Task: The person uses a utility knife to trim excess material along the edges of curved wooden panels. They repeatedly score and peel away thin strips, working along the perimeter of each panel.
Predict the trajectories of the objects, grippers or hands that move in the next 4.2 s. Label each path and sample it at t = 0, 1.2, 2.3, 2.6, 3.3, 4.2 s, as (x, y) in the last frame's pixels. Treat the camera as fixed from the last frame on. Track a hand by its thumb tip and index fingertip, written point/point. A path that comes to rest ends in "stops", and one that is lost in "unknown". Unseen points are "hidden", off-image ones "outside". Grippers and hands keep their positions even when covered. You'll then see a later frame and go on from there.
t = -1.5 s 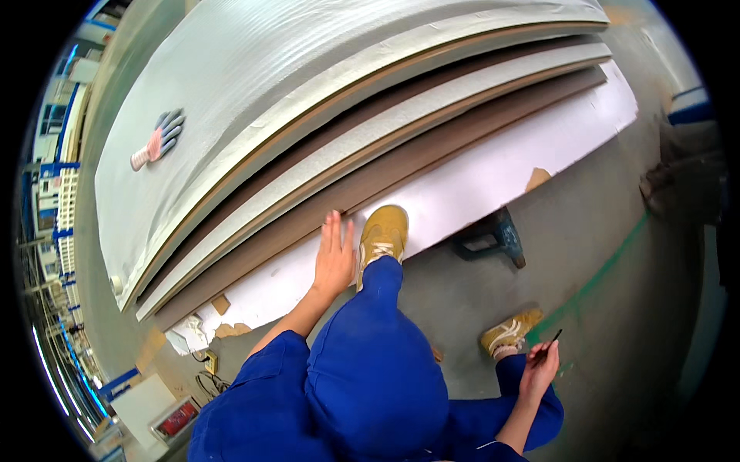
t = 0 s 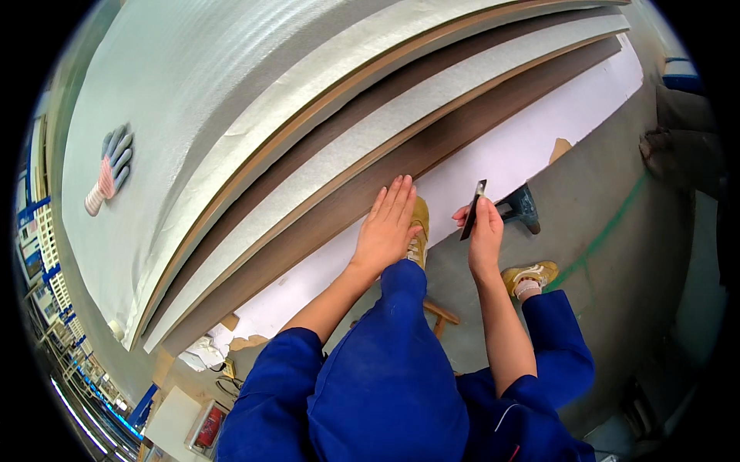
black utility knife blade: (473, 209) (515, 297) (476, 362) (483, 367) (552, 347) (609, 301)
left hand: (417, 228)/(413, 188) (428, 197)/(428, 172) (389, 197)/(393, 181) (390, 196)/(395, 180) (385, 190)/(391, 174) (395, 226)/(396, 208)
right hand: (483, 197)/(464, 210) (524, 289)/(507, 294) (486, 358)/(468, 357) (496, 362)/(475, 361) (565, 343)/(546, 342) (620, 296)/(605, 296)

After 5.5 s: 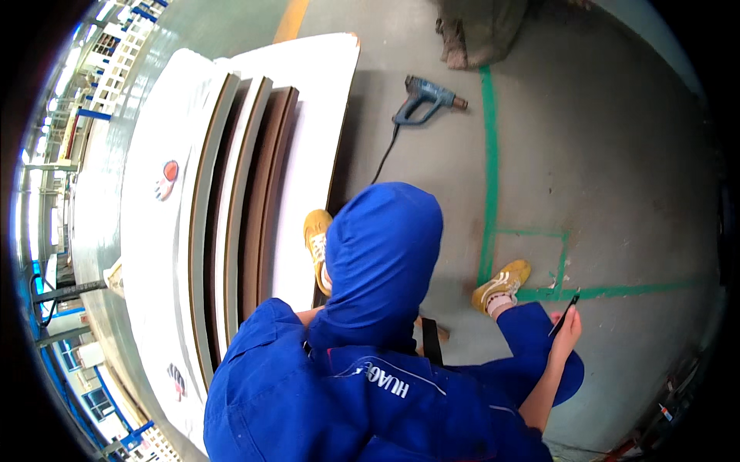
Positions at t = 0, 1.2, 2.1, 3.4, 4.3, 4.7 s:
black utility knife blade: (564, 314) (397, 204) (505, 176) (391, 76) (434, 129) (368, 121)
small wooden folding stool: (431, 336) (405, 300) (453, 256) (407, 228) stops
left hand: (332, 255)/(326, 246) (346, 239)/(341, 234) (379, 240)/(378, 244) (286, 220)/(284, 212) (311, 125)/(298, 112) (311, 126)/(302, 115)
right hand: (573, 307)/(558, 314) (390, 193)/(392, 209) (507, 165)/(499, 179) (387, 60)/(389, 82) (434, 115)/(429, 133) (367, 108)/(364, 126)

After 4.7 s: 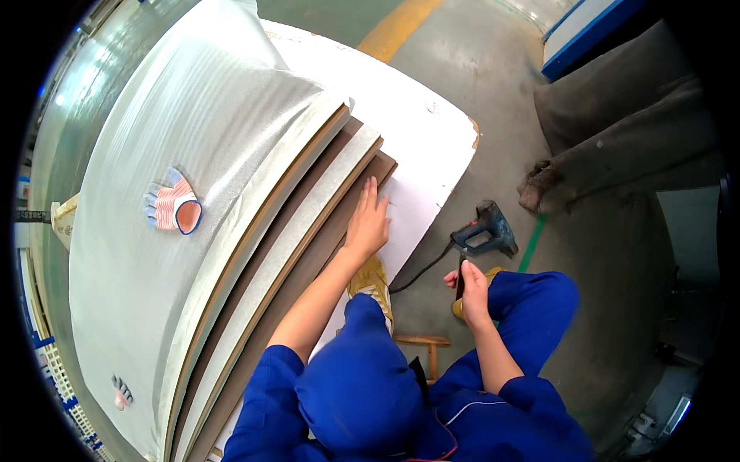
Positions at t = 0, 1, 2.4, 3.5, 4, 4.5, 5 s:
black utility knife blade: (460, 275) (411, 183) (403, 162) (399, 169) (398, 172) (397, 176) (395, 178)
left hand: (388, 218)/(384, 197) (385, 208)/(389, 196) (380, 176)/(384, 150) (377, 185)/(384, 158) (379, 184)/(385, 156) (374, 192)/(381, 164) (373, 192)/(381, 165)
right hand: (467, 261)/(452, 274) (411, 176)/(408, 173) (405, 160)/(402, 157) (400, 170)/(402, 166) (399, 172)/(403, 171) (398, 175)/(402, 175) (397, 179)/(400, 178)

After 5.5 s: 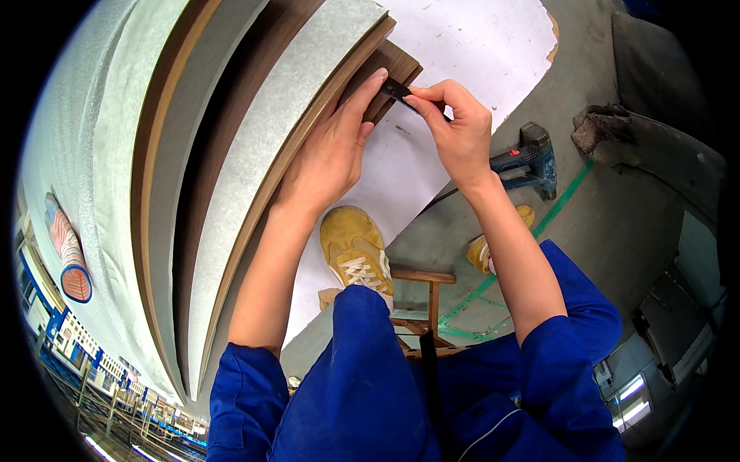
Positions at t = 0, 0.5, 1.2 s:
black utility knife blade: (408, 97) (404, 102) (392, 120)
left hand: (364, 122)/(384, 70) (361, 124)/(381, 74) (352, 144)/(368, 96)
right hand: (411, 97)/(419, 98) (408, 102)/(417, 101) (401, 120)/(407, 117)

